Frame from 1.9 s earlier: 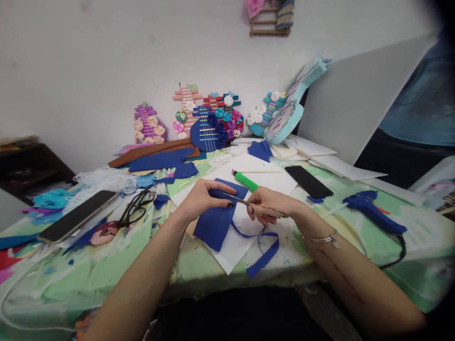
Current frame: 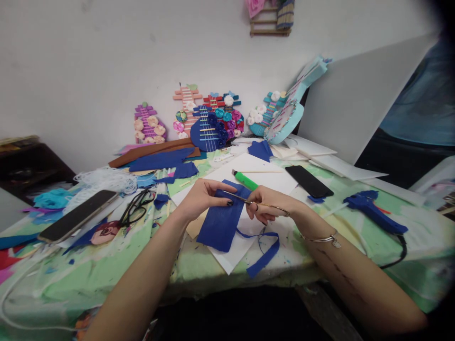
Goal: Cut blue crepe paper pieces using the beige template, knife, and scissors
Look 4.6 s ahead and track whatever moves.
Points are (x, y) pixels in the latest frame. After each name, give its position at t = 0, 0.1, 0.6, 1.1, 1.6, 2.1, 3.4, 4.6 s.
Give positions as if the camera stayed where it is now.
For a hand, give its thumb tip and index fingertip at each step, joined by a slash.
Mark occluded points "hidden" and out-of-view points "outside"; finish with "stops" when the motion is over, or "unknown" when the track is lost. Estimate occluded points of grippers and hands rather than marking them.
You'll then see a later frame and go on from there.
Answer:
right hand: (246, 213)/(251, 219) (245, 212)/(252, 218) (245, 213)/(252, 218) (249, 211)/(254, 217) (255, 213)/(255, 218) (257, 214)/(254, 218) (246, 215)/(252, 218) (244, 216)/(251, 218)

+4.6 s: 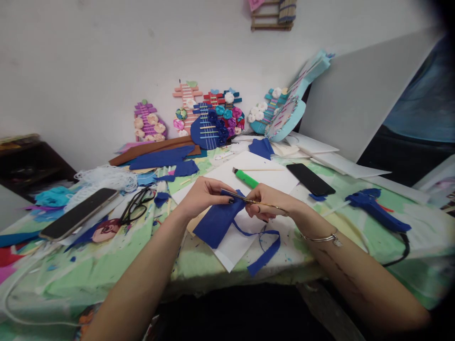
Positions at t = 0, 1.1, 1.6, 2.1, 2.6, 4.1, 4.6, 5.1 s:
gold-handled scissors: (256, 203) (256, 201) (262, 179) (275, 184) stops
rectangular blue crepe paper piece: (218, 220) (218, 219) (214, 211) (212, 222) (218, 214) (189, 168) (185, 150) (193, 166)
thin blue crepe paper strip: (267, 245) (267, 245) (267, 245) (267, 245) (267, 245) (242, 217) (263, 194) (237, 241)
small stack of blue crepe paper pieces: (186, 169) (186, 169) (186, 169) (186, 169) (186, 169) (186, 171) (181, 152) (188, 164)
left hand: (234, 201)/(237, 194) (234, 200)/(236, 192) (228, 191)/(229, 168) (231, 197)/(235, 174) (231, 195)/(233, 180) (189, 156)/(187, 158) (194, 144)/(199, 148) (205, 156)/(204, 157)
right hand: (245, 214)/(252, 217) (246, 212)/(254, 215) (266, 184)/(264, 185) (253, 175)/(249, 167) (246, 185)/(244, 170) (244, 196)/(248, 215) (257, 175)/(257, 197) (237, 253)/(223, 229)

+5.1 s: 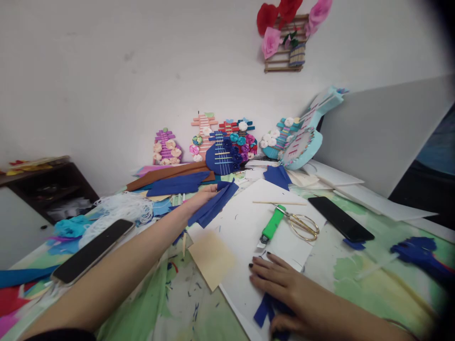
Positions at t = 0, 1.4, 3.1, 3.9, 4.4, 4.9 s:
rectangular blue crepe paper piece: (214, 204) (144, 207) (234, 219) (243, 241) (240, 242) (240, 231)
thin blue crepe paper strip: (270, 311) hidden (149, 270) stops
small stack of blue crepe paper pieces: (213, 207) (144, 211) (233, 224) (241, 249) (224, 250) (217, 242)
left hand: (227, 194)/(225, 193) (159, 172)/(168, 191) (240, 201)/(239, 205) (235, 218)/(232, 217) (233, 214)/(235, 217) (228, 208)/(234, 207)
right hand: (269, 327)/(247, 284) (173, 206)/(175, 199) (244, 204)/(242, 209) (250, 222)/(249, 231) (252, 226)/(248, 233) (248, 220)/(244, 216)

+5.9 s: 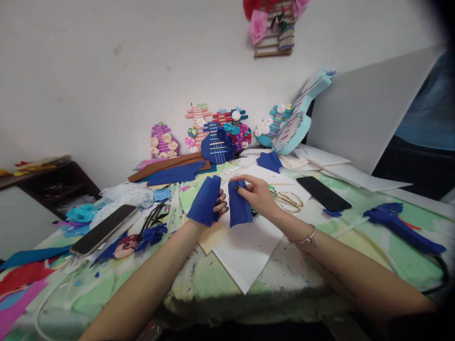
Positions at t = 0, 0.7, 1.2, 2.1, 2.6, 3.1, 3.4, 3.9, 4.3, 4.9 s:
rectangular blue crepe paper piece: (240, 204) (226, 213) (218, 200) (201, 185) stops
small stack of blue crepe paper pieces: (205, 202) (221, 214) (218, 202) (201, 185) stops
long notched blue crepe paper sheet: (269, 162) (269, 162) (269, 162) (269, 162) (268, 161) (244, 121) (220, 152) (215, 233) (233, 243) (231, 205)
left hand: (215, 185)/(220, 195) (229, 195)/(228, 193) (220, 192)/(212, 182) (236, 170)/(234, 167) (244, 174)/(243, 172) (234, 159)/(234, 161) (198, 151)/(214, 164) (214, 186)/(211, 185) (201, 220)/(205, 209) (183, 196)/(182, 196)
right hand: (239, 189)/(230, 182) (224, 207)/(229, 195) (248, 196)/(243, 184) (279, 202)/(271, 192) (269, 158)/(271, 156) (245, 112)/(246, 114) (227, 156)/(233, 158) (238, 225)/(240, 231) (260, 267)/(265, 270) unknown

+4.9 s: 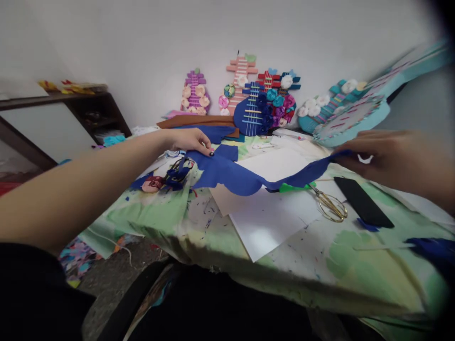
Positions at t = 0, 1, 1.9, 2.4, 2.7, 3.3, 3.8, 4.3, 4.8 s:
gold-handled scissors: (326, 201) (326, 201) (331, 201) (329, 199) (336, 184) (312, 190) (321, 194) (346, 206) (346, 206)
long notched blue crepe paper sheet: (256, 180) (232, 161) (254, 188) (255, 186) (256, 187) (261, 179) (256, 188) (254, 201) (258, 189)
left hand: (211, 155)/(209, 155) (207, 144)/(203, 142) (236, 208)/(235, 199) (243, 211)/(238, 201) (243, 215)/(244, 200) (249, 207)/(248, 182) (239, 220)/(239, 203) (228, 272)/(239, 255) (248, 194)/(254, 192)

